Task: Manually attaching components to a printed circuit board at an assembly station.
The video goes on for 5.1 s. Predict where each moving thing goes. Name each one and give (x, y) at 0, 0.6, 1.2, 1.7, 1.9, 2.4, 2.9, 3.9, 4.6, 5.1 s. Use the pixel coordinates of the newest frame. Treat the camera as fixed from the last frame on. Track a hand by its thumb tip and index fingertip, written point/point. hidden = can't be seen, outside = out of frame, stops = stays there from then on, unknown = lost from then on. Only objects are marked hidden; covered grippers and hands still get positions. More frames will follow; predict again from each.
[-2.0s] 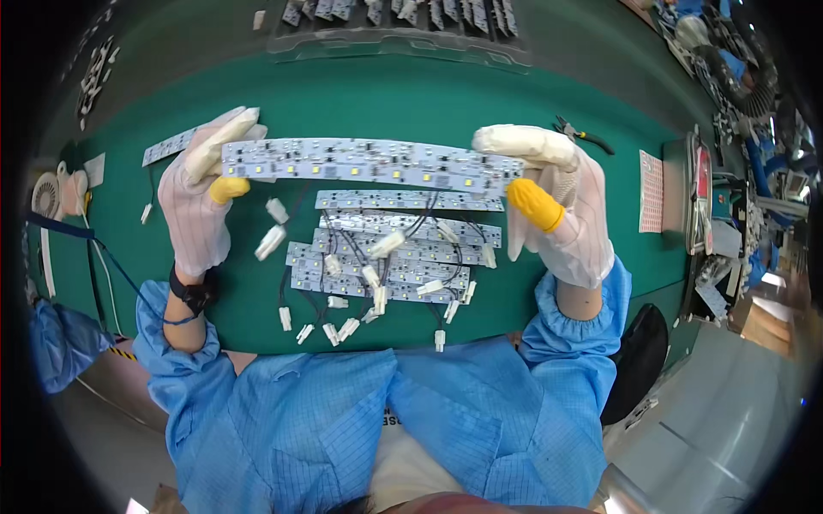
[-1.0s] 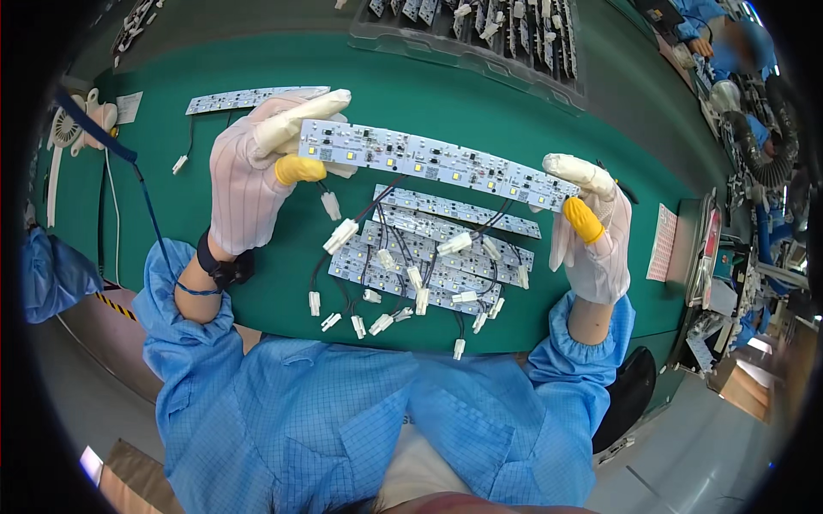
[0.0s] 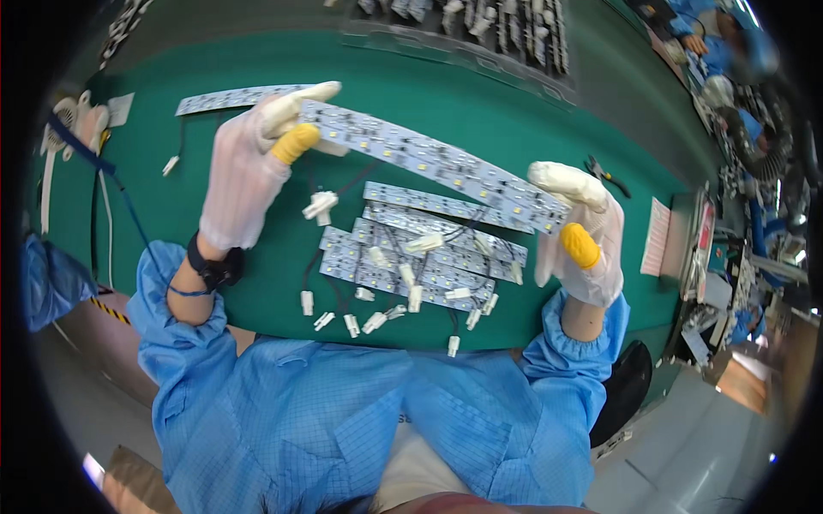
LED circuit board strip with wired connectors: (437, 161) (442, 154) (426, 150) (444, 153) (426, 141) (263, 83) (255, 83) stops
LED circuit board strip with wired connectors: (450, 206) (450, 206) (450, 206) (450, 206) (450, 206) (450, 206) (452, 203) (441, 161) (435, 169) (440, 175)
left hand: (324, 127)/(328, 89) (321, 139)/(348, 127) (298, 114)/(325, 95) (314, 133)/(333, 115) (303, 124)/(348, 97) (192, 75)/(194, 55) (275, 92)/(340, 63) (347, 191)/(343, 119) (323, 189)/(321, 117) (298, 178)/(305, 94)
right hand: (571, 230)/(538, 169) (575, 186)/(540, 161) (582, 196)/(531, 178) (588, 201)/(533, 169) (553, 198)/(540, 148) (514, 220)/(516, 165) (563, 186)/(554, 171) (600, 209)/(556, 143) (592, 212)/(559, 156) (576, 213)/(552, 170)

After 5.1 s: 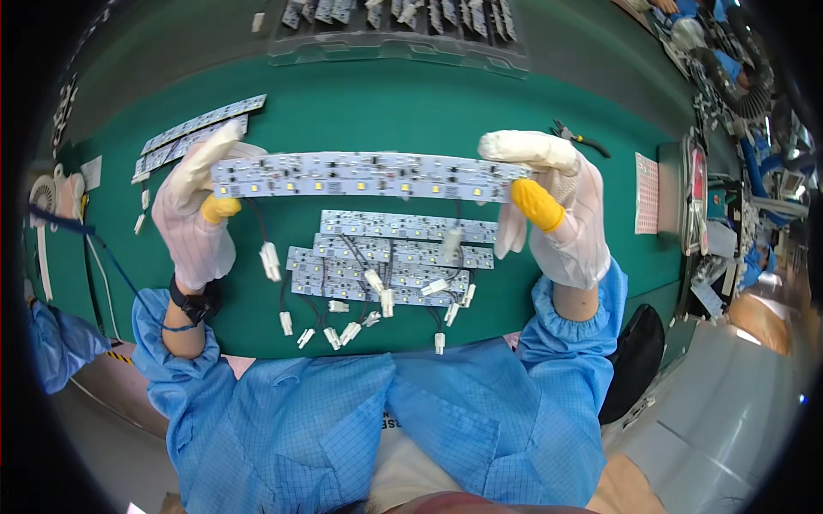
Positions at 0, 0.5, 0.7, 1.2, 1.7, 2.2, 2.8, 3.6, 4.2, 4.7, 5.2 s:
LED circuit board strip with wired connectors: (370, 173) (367, 161) (359, 164) (352, 158) (352, 158) (354, 155) (366, 155) (362, 149) (327, 145) (203, 108) (203, 108)
left hand: (230, 210)/(233, 126) (232, 184)/(234, 122) (244, 211)/(238, 129) (247, 169)/(243, 110) (234, 198)/(254, 126) (221, 209)/(238, 142) (221, 150)/(242, 128) (227, 145)/(262, 127) (212, 137)/(226, 110) (149, 105)/(148, 73) (267, 184)/(289, 125)
right hand: (521, 184)/(495, 141) (548, 196)/(480, 134) (522, 167)/(488, 129) (511, 193)/(483, 134) (535, 188)/(499, 125) (513, 153)/(477, 115) (533, 168)/(479, 144) (534, 182)/(467, 147) (461, 211)/(445, 137) (487, 221)/(449, 174) (490, 240)/(465, 189)

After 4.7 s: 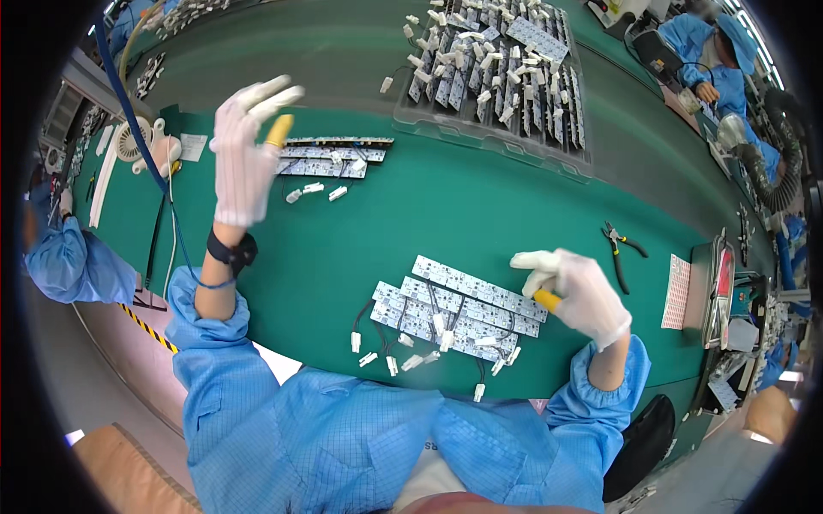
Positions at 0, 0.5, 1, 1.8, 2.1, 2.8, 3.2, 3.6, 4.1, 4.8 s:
LED circuit board strip with wired connectors: (481, 288) (476, 288) (476, 241) (468, 237) (470, 236) (472, 238) (485, 236) (465, 223) (478, 243) (483, 242)
left hand: (288, 118)/(296, 91) (396, 226)/(414, 186) (400, 260)/(410, 208) (390, 262)/(398, 201) (383, 252)/(394, 194) (369, 227)/(371, 172) (385, 223)/(392, 181) (379, 232)/(384, 177) (428, 265)/(441, 214) (433, 259)/(451, 211)
right hand: (541, 298)/(520, 255) (544, 310)/(532, 268) (580, 246)/(551, 220) (594, 262)/(573, 218) (593, 265)/(574, 226) (576, 269)/(557, 231) (604, 293)/(561, 231) (585, 262)/(557, 215) (561, 253)/(534, 218) (543, 252)/(528, 229)

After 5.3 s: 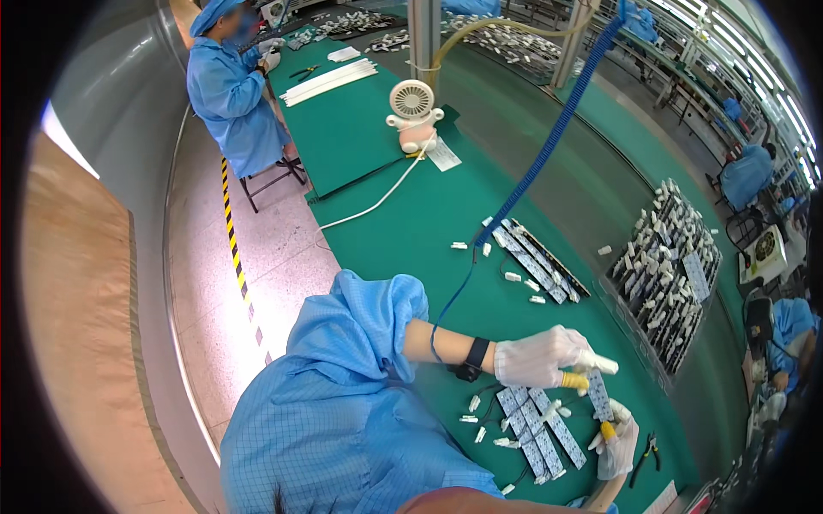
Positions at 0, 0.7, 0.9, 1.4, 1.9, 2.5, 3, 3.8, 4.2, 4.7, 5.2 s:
LED circuit board strip with wired connectors: (599, 397) (594, 381) (596, 383) (588, 379) (591, 376) (595, 374) (586, 382) (605, 367) (606, 372) stops
left hand: (582, 394)/(613, 369) (573, 356)/(599, 332) (573, 361)/(598, 338) (567, 354)/(585, 335) (569, 339)/(580, 326) (571, 336)/(592, 322) (557, 359)/(582, 342) (557, 345)/(579, 340) (571, 342)/(582, 342) stops
right hand: (607, 421)/(605, 406) (615, 423)/(607, 402) (619, 427)/(609, 404) (612, 419)/(603, 405) (611, 422)/(604, 400) (612, 419)/(606, 404) (610, 419)/(603, 405) (666, 448)/(675, 427) (663, 493)/(663, 479) (661, 488)/(660, 477) (653, 485)/(654, 473)

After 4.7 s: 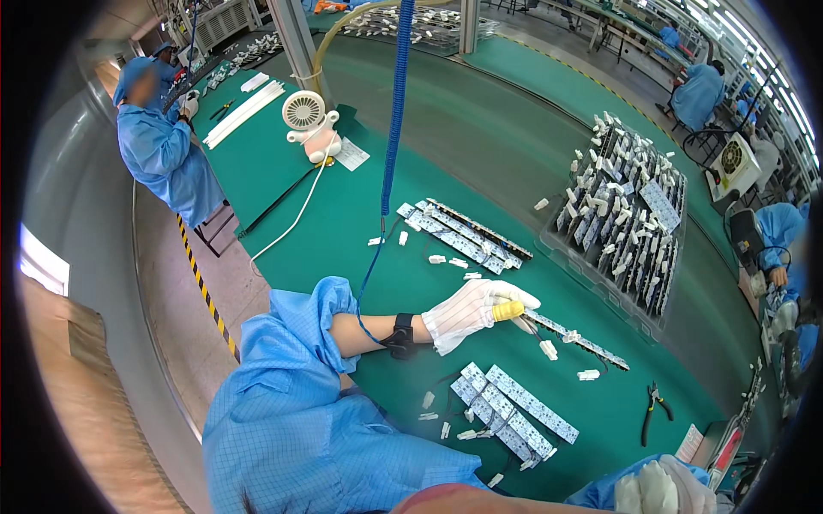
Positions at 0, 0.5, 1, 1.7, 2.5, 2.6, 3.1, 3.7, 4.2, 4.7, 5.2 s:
LED circuit board strip with wired connectors: (571, 335) (573, 339) (570, 350) (560, 362) (561, 359) (560, 359) (565, 361) stops
left hand: (519, 311)/(535, 306) (516, 309)/(536, 308) (528, 340)/(541, 312) (466, 223)/(478, 220) (458, 228)/(486, 222) (458, 229)/(487, 223) (464, 214)/(489, 207) (533, 342)/(542, 306) (515, 350)/(535, 309) (510, 360)/(531, 315) (510, 330)/(518, 294)
right hand: (641, 482)/(637, 470) (638, 472)/(634, 460) (636, 377)/(616, 347) (622, 388)/(592, 367) (617, 378)/(593, 363) (618, 381)/(593, 365) (623, 387)/(597, 368) (628, 382)/(607, 363) (638, 388)/(627, 364) (642, 406)/(629, 372) (632, 403)/(627, 378)

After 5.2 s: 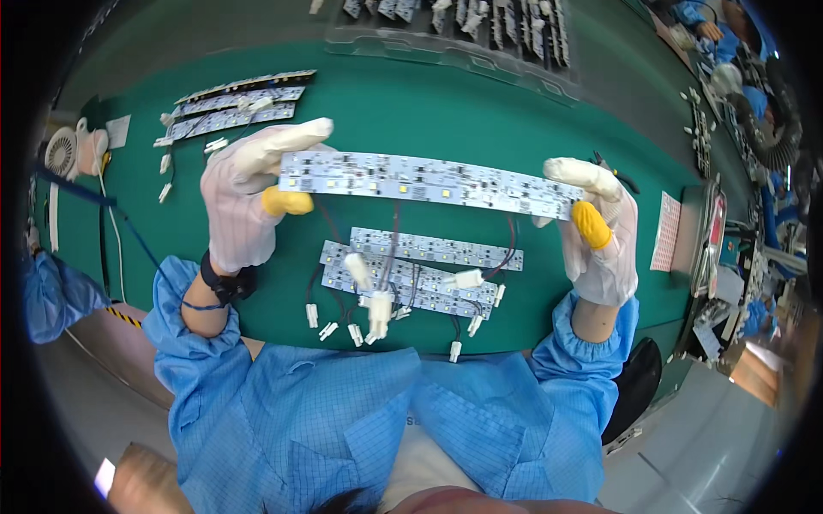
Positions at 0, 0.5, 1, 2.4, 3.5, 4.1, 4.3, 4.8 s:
LED circuit board strip with wired connectors: (433, 180) (447, 172) (431, 169) (412, 168) (421, 171) (438, 169) (430, 169) (442, 161)
black and yellow cutting pliers: (608, 171) (608, 171) (608, 171) (541, 200) (595, 161) stops
left hand: (312, 192)/(318, 127) (314, 150)/(314, 104) (315, 189)/(309, 113) (310, 136)/(322, 121) (305, 166)/(336, 116) (342, 210)/(335, 132) (326, 205)/(327, 131) (308, 144)/(310, 99)
right hand: (583, 212)/(557, 169) (598, 231)/(539, 177) (578, 198)/(542, 162) (537, 223)/(559, 180) (588, 182)/(609, 132) (577, 182)/(553, 143) (583, 190)/(556, 151) (589, 206)/(535, 158)

